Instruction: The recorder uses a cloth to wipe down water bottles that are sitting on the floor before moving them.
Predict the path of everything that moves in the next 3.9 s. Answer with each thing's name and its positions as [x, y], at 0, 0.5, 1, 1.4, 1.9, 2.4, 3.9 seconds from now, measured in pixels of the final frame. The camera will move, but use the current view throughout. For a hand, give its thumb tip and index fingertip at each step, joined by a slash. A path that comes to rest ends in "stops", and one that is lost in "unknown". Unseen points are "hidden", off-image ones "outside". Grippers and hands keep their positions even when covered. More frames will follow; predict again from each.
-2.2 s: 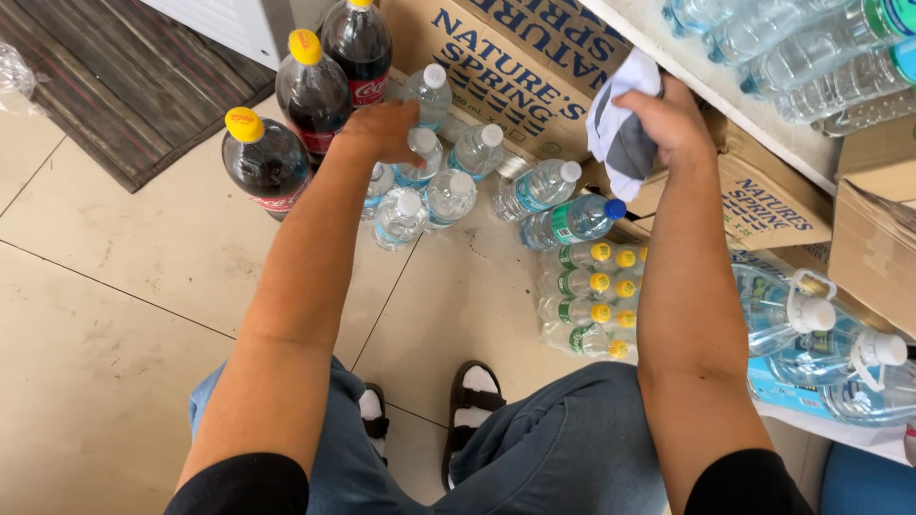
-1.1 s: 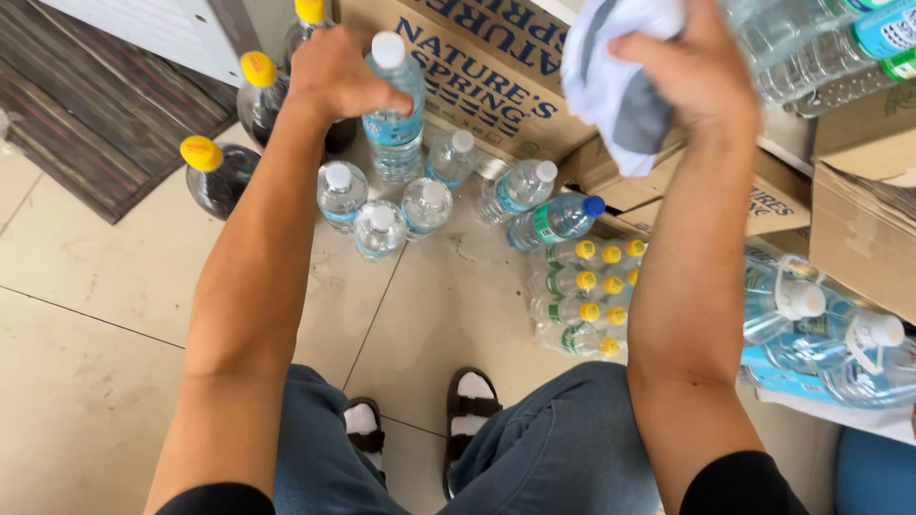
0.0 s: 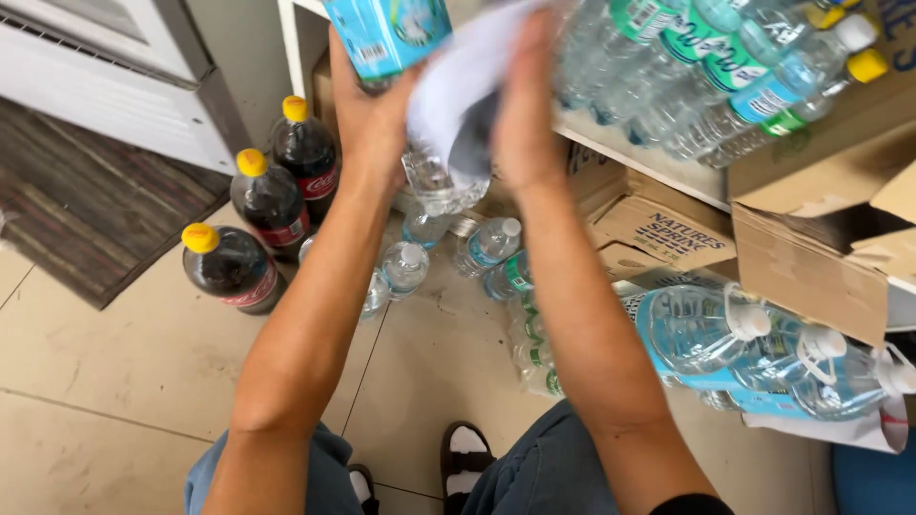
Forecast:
white and gray cloth: [465, 93] [445, 114] [492, 95] [567, 89] [732, 28] [609, 87] [631, 84]
clear water bottle with blue label: [401, 50] [355, 11] [462, 5] [551, 24] [581, 114] [573, 49] [605, 9]
left hand: [424, 65]/[368, 12] [418, 42]/outside [494, 65]/outside [545, 178]/[486, 7] [514, 231]/[532, 126] [525, 187]/[471, 62] [529, 178]/[499, 78]
right hand: [536, 50]/outside [416, 139]/[425, 55] [455, 85]/[457, 38] [579, 51]/[560, 2] [683, 66]/outside [588, 97]/[588, 14] [582, 86]/outside

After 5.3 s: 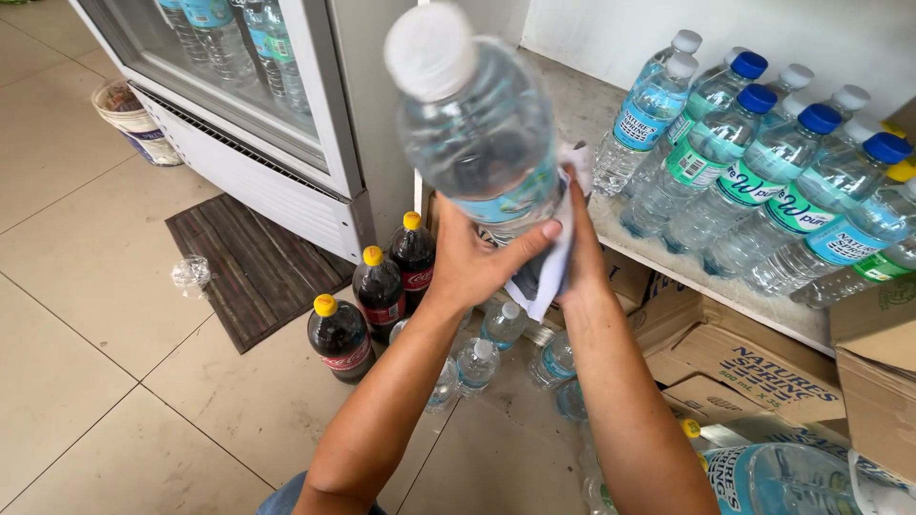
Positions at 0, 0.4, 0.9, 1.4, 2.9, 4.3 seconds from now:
white and gray cloth: [551, 250] [642, 178] [644, 231] [748, 183] [700, 222] [802, 254]
clear water bottle with blue label: [490, 157] [547, 162] [580, 195] [584, 228] [557, 238] [550, 181]
left hand: [560, 233]/[509, 158] [579, 263]/[521, 144] [572, 299]/[559, 175] [548, 299]/[567, 189] [562, 317]/[570, 217] [575, 207]/[513, 144]
right hand: [560, 168]/[527, 190] [568, 171]/[570, 167] [663, 183]/[632, 152] [726, 169]/[756, 147] [750, 196]/[754, 172] outside/[879, 202]

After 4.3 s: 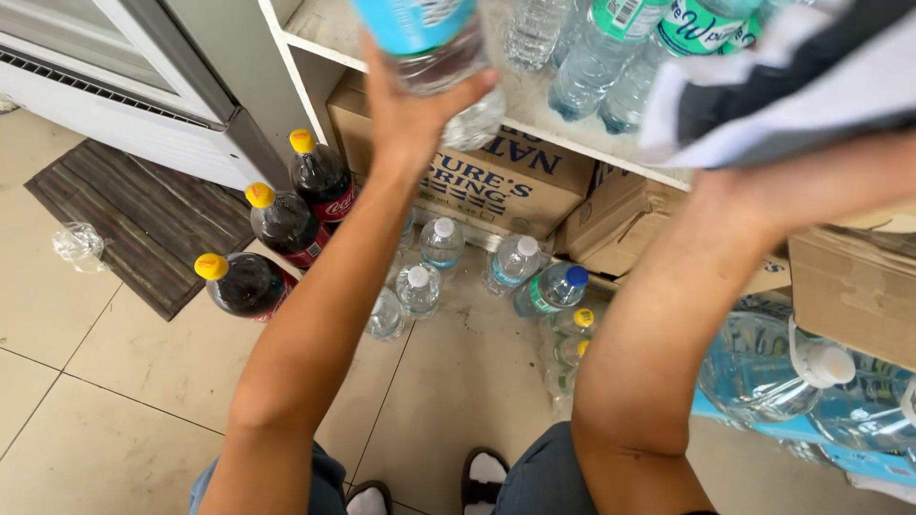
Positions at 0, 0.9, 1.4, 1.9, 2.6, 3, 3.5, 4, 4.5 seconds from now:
white and gray cloth: [773, 93] hidden hidden hidden [486, 125] [430, 177] [440, 173] [369, 113] [444, 118]
clear water bottle with blue label: [426, 36] [521, 59] outside stops
clear water bottle with blue label: [441, 243] [441, 243] [441, 243] [443, 230] [356, 140] [246, 81] [288, 10] outside outside
left hand: [494, 83]/[402, 5] [569, 76]/[516, 24] [465, 138]/[442, 112] [455, 240]/[439, 209] [401, 116]/[372, 80] [208, 10]/outside [414, 116]/outside [319, 58]/[277, 11] [400, 102]/outside

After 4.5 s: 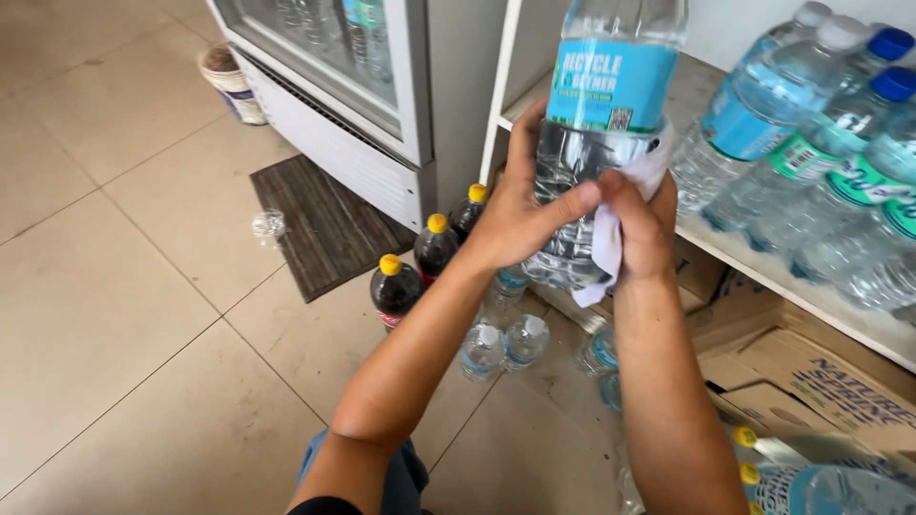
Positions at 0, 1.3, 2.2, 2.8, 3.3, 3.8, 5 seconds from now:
white and gray cloth: [623, 207] [551, 187] [611, 183] [593, 166] [512, 208] [563, 240] [622, 187]
clear water bottle with blue label: [604, 122] [514, 190] [541, 228] [530, 222] [475, 151] [547, 151] [562, 180]
left hand: [605, 191]/[561, 104] [539, 292]/[526, 214] [541, 301]/[544, 217] [534, 293]/[539, 234] [504, 196]/[472, 180] [511, 208]/[507, 180] [538, 241]/[554, 208]
right hand: [600, 166]/[609, 133] [537, 175]/[576, 127] [604, 162]/[622, 137] [572, 157]/[602, 120] [488, 186]/[508, 178] [563, 204]/[545, 181] [630, 153]/[623, 125]

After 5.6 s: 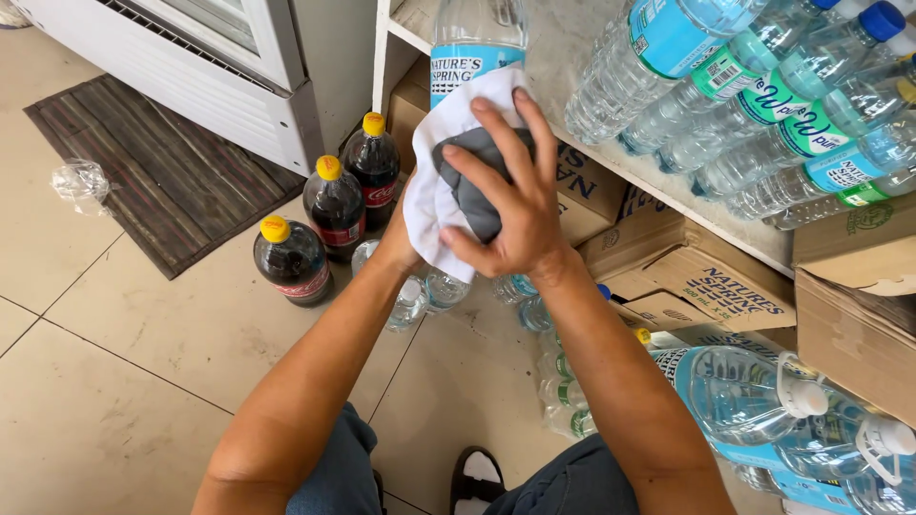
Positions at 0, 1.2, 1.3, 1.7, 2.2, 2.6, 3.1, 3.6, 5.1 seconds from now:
white and gray cloth: [465, 172] [591, 128] [601, 127] [678, 114] [674, 86] [476, 115] [528, 122] [514, 135] [526, 124]
clear water bottle with blue label: [477, 72] [544, 115] [553, 118] [588, 143] [557, 166] [459, 122] [469, 113] [451, 101] [482, 114]
left hand: [490, 199]/[489, 152] [454, 168]/[489, 124] [460, 166]/[502, 150] [540, 259]/[518, 168] [527, 269]/[544, 200] [480, 215]/[469, 163] [421, 177]/[417, 104] [462, 203]/[392, 95] [479, 238]/[436, 126]
right hand: [438, 220]/[446, 144] [576, 120]/[550, 62] [597, 117]/[569, 73] [685, 101]/[661, 60] [630, 114]/[679, 36] [454, 160]/[496, 65] [491, 155]/[531, 71] [497, 167]/[513, 111] [491, 133]/[566, 47]

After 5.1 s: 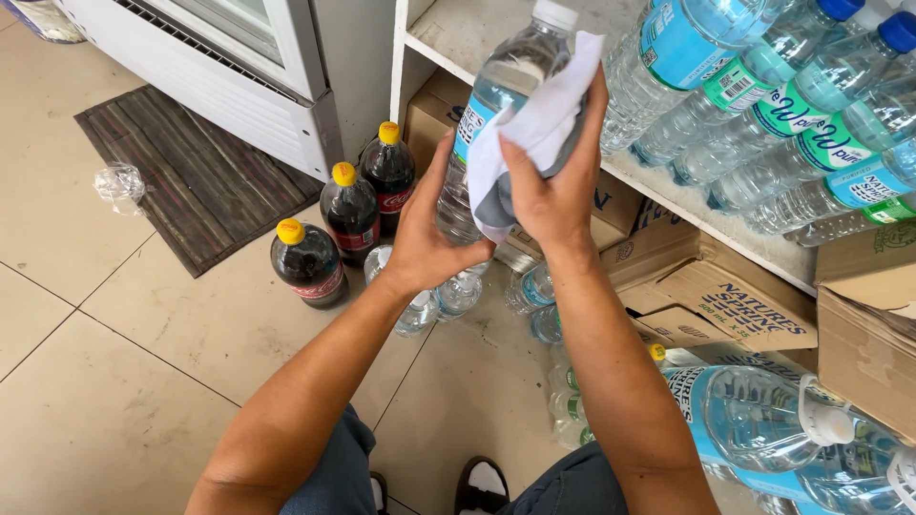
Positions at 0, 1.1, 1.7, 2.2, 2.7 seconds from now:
white and gray cloth: [537, 136] [507, 187] [512, 147] [570, 154] [612, 105]
clear water bottle with blue label: [494, 126] [375, 112] [377, 118] [511, 156] [513, 225]
left hand: [488, 248]/[448, 137] [466, 188]/[407, 138] [475, 214]/[421, 132] [477, 266]/[469, 139] [471, 294]/[502, 234]
right hand: [502, 145]/[576, 62] [554, 135]/[511, 132] [534, 124]/[505, 113] [606, 116]/[562, 70] [594, 120]/[604, 84]

